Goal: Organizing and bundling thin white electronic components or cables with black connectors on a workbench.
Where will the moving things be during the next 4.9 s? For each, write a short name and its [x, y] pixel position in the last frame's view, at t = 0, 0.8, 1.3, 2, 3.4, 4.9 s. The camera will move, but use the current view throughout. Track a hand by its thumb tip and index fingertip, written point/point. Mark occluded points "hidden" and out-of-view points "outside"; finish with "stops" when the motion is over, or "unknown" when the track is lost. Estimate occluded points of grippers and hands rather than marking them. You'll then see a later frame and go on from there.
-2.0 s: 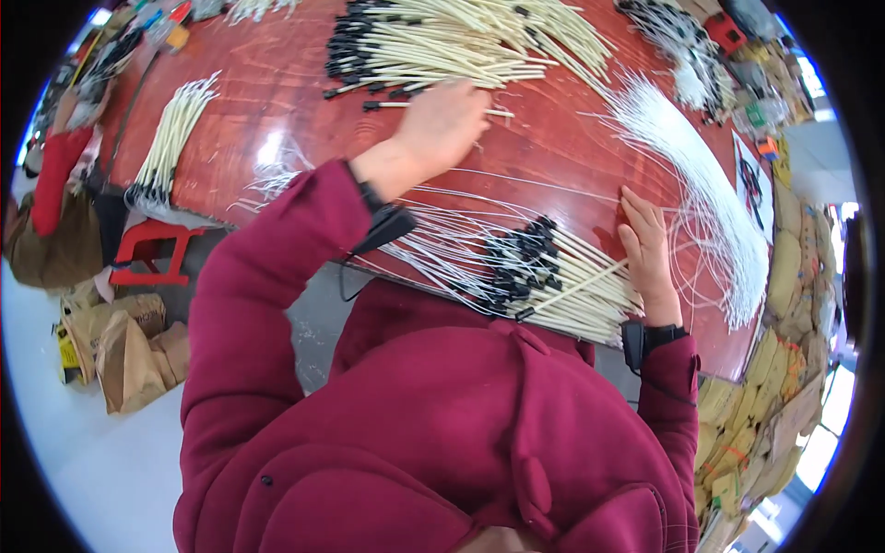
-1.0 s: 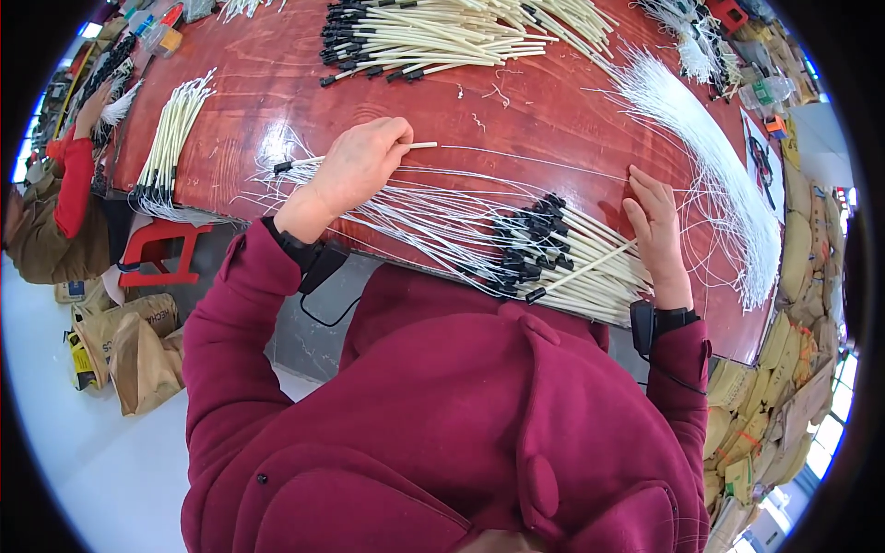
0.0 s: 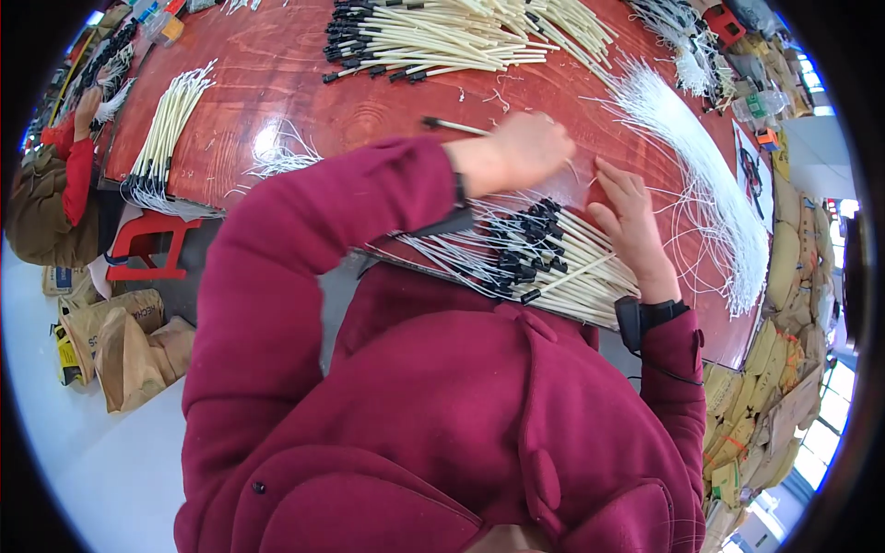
cream tube with black connector: [491, 134] [510, 134] [511, 137] [514, 137] [516, 126] [584, 223]
thin white cord: [577, 173] [578, 179] [579, 183] [582, 178] [591, 139] [480, 177]
left hand: [545, 158]/[548, 152] [447, 113]/[453, 92] [451, 116]/[457, 102] [451, 115]/[459, 106] [467, 124]/[468, 107] [387, 133]/[391, 105]
right hand: [595, 204]/[598, 170] [568, 176]/[569, 134] [585, 197]/[600, 174] [588, 193]/[600, 189] [575, 192]/[583, 147] [629, 270]/[631, 246]

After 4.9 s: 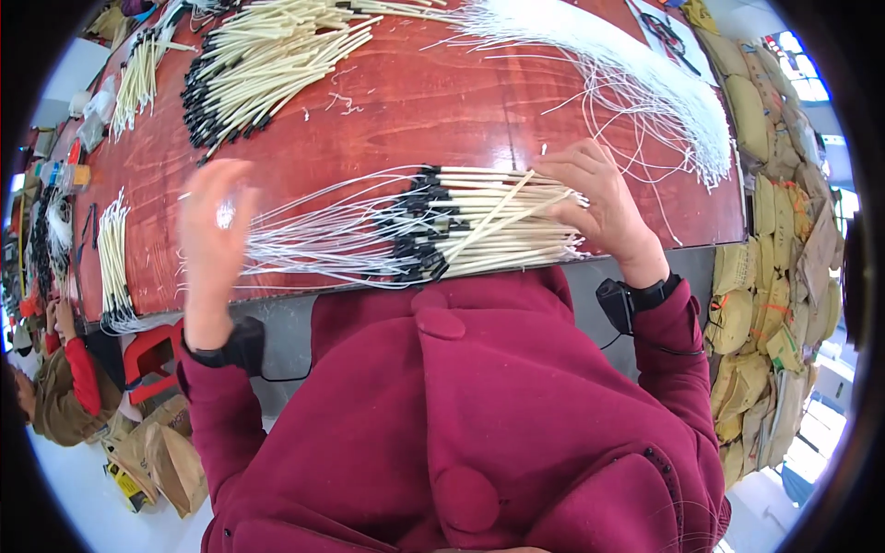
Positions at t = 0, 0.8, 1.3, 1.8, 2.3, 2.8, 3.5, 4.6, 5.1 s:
cream tube with black connector: hidden hidden hidden hidden [274, 105] [258, 192] [263, 192] [305, 142] [402, 112]
thin white cord: hidden [550, 109] [436, 112] [428, 121] [426, 123] [424, 122] [425, 113] [440, 113] [500, 103]
left hand: [251, 192]/[243, 166] [511, 110]/[506, 108] [336, 148]/[334, 143] [329, 127]/[323, 114] [305, 90]/[308, 80] [293, 171]/[296, 159] [302, 172]/[304, 162] [346, 132]/[348, 127] [402, 112]/[390, 97]
right hand: [550, 195]/[542, 169] [573, 117]/[568, 83] [516, 128]/[509, 85] [519, 139]/[516, 98] [517, 137]/[517, 100] [518, 135]/[517, 101] [514, 140]/[517, 102] [516, 144]/[519, 103] [524, 117]/[524, 76]

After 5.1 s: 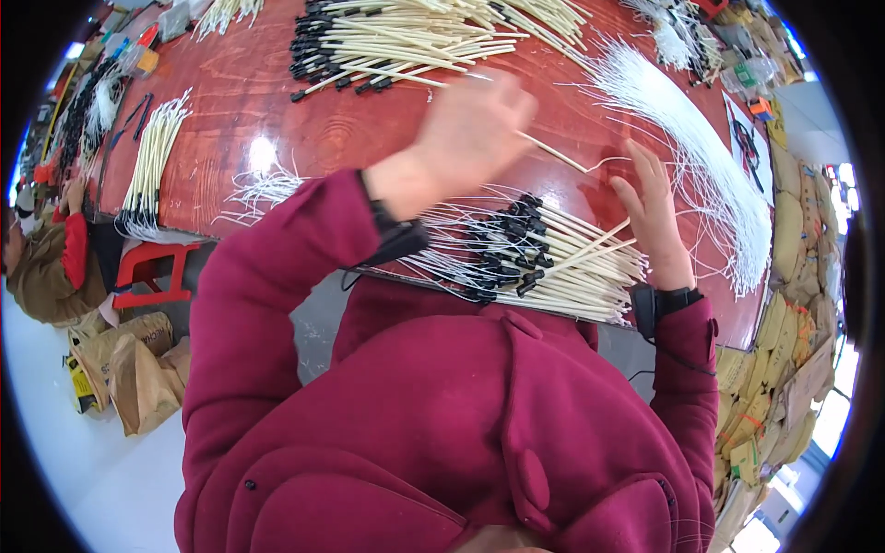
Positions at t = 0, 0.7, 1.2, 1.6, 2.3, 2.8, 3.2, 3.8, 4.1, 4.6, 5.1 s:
cream tube with black connector: [523, 135] [549, 171] [578, 218] hidden hidden hidden hidden hidden hidden hidden hidden
thin white cord: [603, 160] [429, 119] [399, 176] hidden hidden hidden hidden hidden hidden hidden hidden
cream tube with black connector: [401, 76] [401, 76] [401, 76] [401, 76] [401, 76] [408, 78] [350, 120] [359, 126] [408, 128] [499, 142] [517, 146]
thin white cord: hidden [643, 136] [643, 136] [637, 140] [569, 159] [537, 159] [534, 156] [532, 156] [556, 160] [594, 159] [651, 161]
left hand: [518, 134]/[513, 115] [254, 89]/[252, 88] [531, 229]/[538, 180] [540, 281]/[562, 240] [484, 143]/[475, 135] [435, 84]/[440, 76] [404, 120]/[413, 103] [407, 131]/[414, 115] [450, 139]/[466, 124] [484, 133]/[477, 115] [471, 145]/[468, 129]
right hand: [615, 179]/[627, 143] [609, 195]/[611, 193] [619, 217]/[620, 208] [628, 158]/[638, 135] [608, 194]/[609, 164] [607, 198]/[610, 173] [607, 197]/[611, 173] [604, 197]/[610, 174] [604, 200]/[611, 171] [607, 176]/[619, 138] [565, 170]/[562, 149]

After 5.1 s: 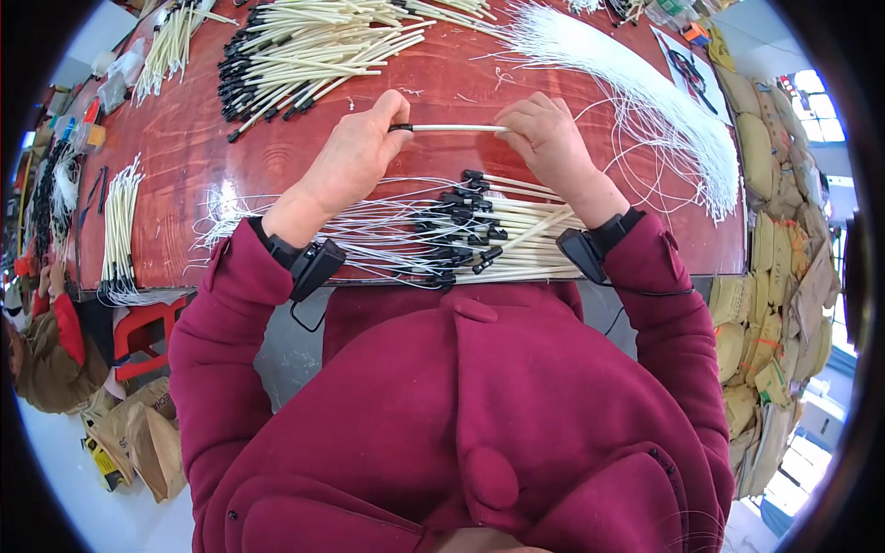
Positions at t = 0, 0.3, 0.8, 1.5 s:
cream tube with black connector: [449, 127] [490, 146] [528, 183] [528, 183]
thin white cord: [588, 108] [386, 156] [384, 181] hidden
left hand: [404, 138]/[397, 123] [315, 149]/[312, 141] [304, 134]/[298, 122] [495, 143]/[493, 127]
right hand: [505, 138]/[498, 119] [545, 140]/[538, 128] [590, 172]/[589, 142] [560, 145]/[567, 131]

